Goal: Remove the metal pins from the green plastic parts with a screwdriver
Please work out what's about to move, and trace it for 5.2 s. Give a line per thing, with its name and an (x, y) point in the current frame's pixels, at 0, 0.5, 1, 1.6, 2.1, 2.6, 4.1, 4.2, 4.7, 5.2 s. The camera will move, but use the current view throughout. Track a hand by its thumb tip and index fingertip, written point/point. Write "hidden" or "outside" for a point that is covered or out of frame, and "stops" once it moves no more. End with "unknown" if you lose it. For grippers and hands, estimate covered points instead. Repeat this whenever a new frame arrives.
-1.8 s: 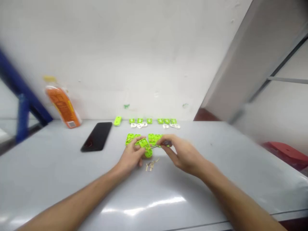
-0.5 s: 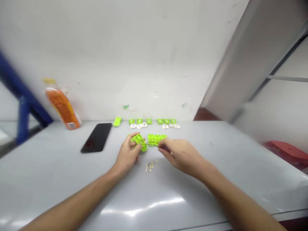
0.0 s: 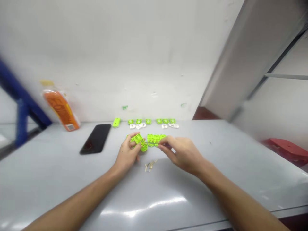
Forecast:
small purple-handled screwdriver: (159, 144) (158, 145) (159, 144) (161, 144) (161, 143) (160, 144) hidden hidden hidden (175, 144)
green plastic part: (151, 140) (151, 140) (151, 140) (151, 140) (151, 140) (151, 140) (151, 140) (152, 141) (148, 145) (143, 142)
left hand: (142, 143)/(139, 133) (143, 143)/(139, 133) (141, 143)/(139, 133) (142, 142)/(140, 131) (141, 143)/(139, 131) (141, 142)/(139, 130) (146, 143)/(147, 137) (147, 144)/(147, 138) (150, 143)/(147, 132) (146, 141)/(142, 131)
right hand: (160, 147)/(161, 147) (158, 149)/(160, 149) (161, 147)/(163, 147) (161, 147)/(164, 142) (163, 147)/(161, 139) (163, 146)/(162, 144) (153, 148)/(149, 131) (152, 148)/(149, 132) (151, 156)/(148, 138) (156, 163)/(155, 162)

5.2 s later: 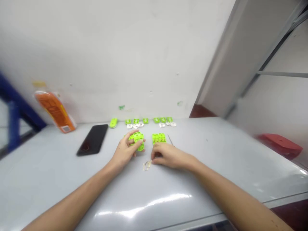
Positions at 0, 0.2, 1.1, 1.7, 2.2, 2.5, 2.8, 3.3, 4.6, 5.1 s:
green plastic part: (140, 141) (140, 142) (145, 143) (146, 144) (146, 145) (146, 145) (144, 144) (138, 141) (150, 150) (150, 150)
left hand: (143, 140)/(139, 131) (143, 140)/(140, 131) (149, 148)/(146, 135) (152, 149)/(148, 136) (151, 149)/(148, 136) (152, 151)/(149, 137) (149, 146)/(144, 134) (143, 141)/(137, 130) (153, 154)/(151, 137) (152, 153)/(150, 138)
right hand: (154, 162)/(153, 161) (155, 156)/(155, 158) (153, 143)/(151, 142) (152, 147)/(150, 148) (151, 146)/(151, 147) (150, 145)/(152, 146) (152, 142)/(153, 142) (153, 162)/(152, 164) (153, 147)/(151, 150) (152, 150)/(151, 152)

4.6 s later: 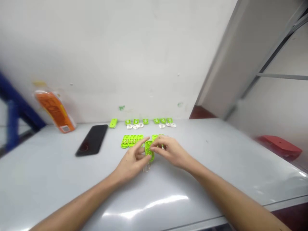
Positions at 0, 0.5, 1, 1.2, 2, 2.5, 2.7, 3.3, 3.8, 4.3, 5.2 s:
small purple-handled screwdriver: hidden hidden (170, 140) (170, 142) (161, 142) (160, 144) (160, 144) (160, 145) (159, 147) stops
left hand: (153, 155)/(151, 137) (152, 154)/(150, 139) (146, 149)/(145, 139) (146, 149)/(145, 139) (147, 153)/(148, 142) (147, 153)/(147, 142) (147, 153)/(147, 143) (147, 154)/(147, 143) (146, 154)/(147, 143) (145, 154)/(146, 142) (145, 151)/(144, 141)
right hand: (152, 148)/(151, 152) (152, 151)/(151, 154) (169, 148)/(176, 149) (178, 153)/(176, 154) (163, 142)/(159, 142) (162, 145)/(159, 145) (162, 145)/(159, 145) (162, 147)/(159, 147) (158, 150)/(156, 144) (160, 148)/(153, 136) (160, 147)/(153, 131)

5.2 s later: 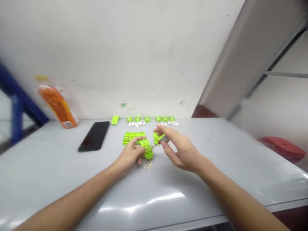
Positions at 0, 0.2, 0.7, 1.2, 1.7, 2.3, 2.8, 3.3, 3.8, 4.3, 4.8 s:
small purple-handled screwdriver: (161, 142) (160, 145) (160, 143) (158, 144) (158, 146) (159, 146) (160, 144) (164, 133) (179, 139) (180, 141) (181, 144)
green plastic part: (147, 149) (147, 149) (146, 148) (146, 148) (145, 148) (146, 147) (148, 148) (145, 137) (152, 139) stops
green plastic part: (156, 138) (156, 138) (156, 138) (156, 138) (156, 138) (156, 138) (156, 138) (156, 138) (156, 138) (159, 138) (147, 141)
left hand: (147, 149)/(146, 138) (147, 148)/(146, 138) (147, 147)/(146, 138) (147, 147)/(145, 137) (147, 147)/(146, 138) (148, 146)/(146, 136) (149, 146)/(146, 135) (145, 138)/(143, 128) (151, 147)/(153, 137) (151, 146)/(155, 140) (151, 144)/(148, 131)
right hand: (163, 145)/(156, 128) (162, 145)/(156, 132) (160, 144)/(157, 139) (160, 146)/(157, 142) (158, 150)/(156, 146) (157, 148)/(156, 145) (159, 146)/(160, 142) (168, 135)/(167, 136) (185, 148)/(187, 152) (158, 145)/(155, 130) (151, 157)/(148, 144)

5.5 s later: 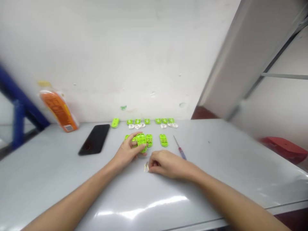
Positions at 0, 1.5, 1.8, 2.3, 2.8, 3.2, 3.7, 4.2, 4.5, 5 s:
green plastic part: (142, 143) (148, 148) (149, 148) (149, 149) (149, 150) (140, 142) (140, 142) (141, 143) (144, 145) (149, 149)
left hand: (147, 144)/(143, 133) (152, 151)/(149, 137) (153, 153)/(150, 139) (153, 153)/(150, 140) (155, 154)/(151, 141) (145, 142)/(139, 133) (145, 142)/(139, 133) (147, 144)/(141, 134) (149, 146)/(144, 136) (153, 154)/(150, 139)
right hand: (151, 170)/(151, 171) (159, 145)/(157, 145) (156, 146)/(154, 147) (154, 149)/(153, 151) (152, 149)/(154, 149) (152, 156)/(151, 157) (148, 164)/(148, 166) (157, 154)/(151, 157) (157, 149)/(154, 151) (157, 149)/(154, 147)

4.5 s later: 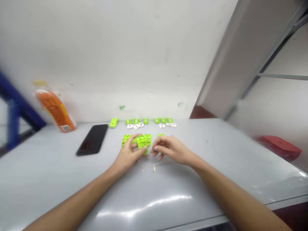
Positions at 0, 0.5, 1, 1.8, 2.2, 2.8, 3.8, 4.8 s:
small purple-handled screwdriver: (175, 139) (175, 139) (175, 139) (173, 138) (173, 137) (165, 141) (161, 144) (158, 145)
green plastic part: (142, 144) (147, 149) (150, 150) (147, 151) stops
left hand: (148, 146)/(143, 135) (152, 154)/(149, 138) (152, 155)/(150, 138) (147, 150)/(145, 140) stops
right hand: (155, 148)/(153, 150) (155, 148)/(153, 147) (154, 150)/(150, 152) (170, 144)/(172, 145) (181, 147)/(179, 150) (169, 137)/(166, 138) (165, 144)/(163, 143) (163, 148)/(155, 134)

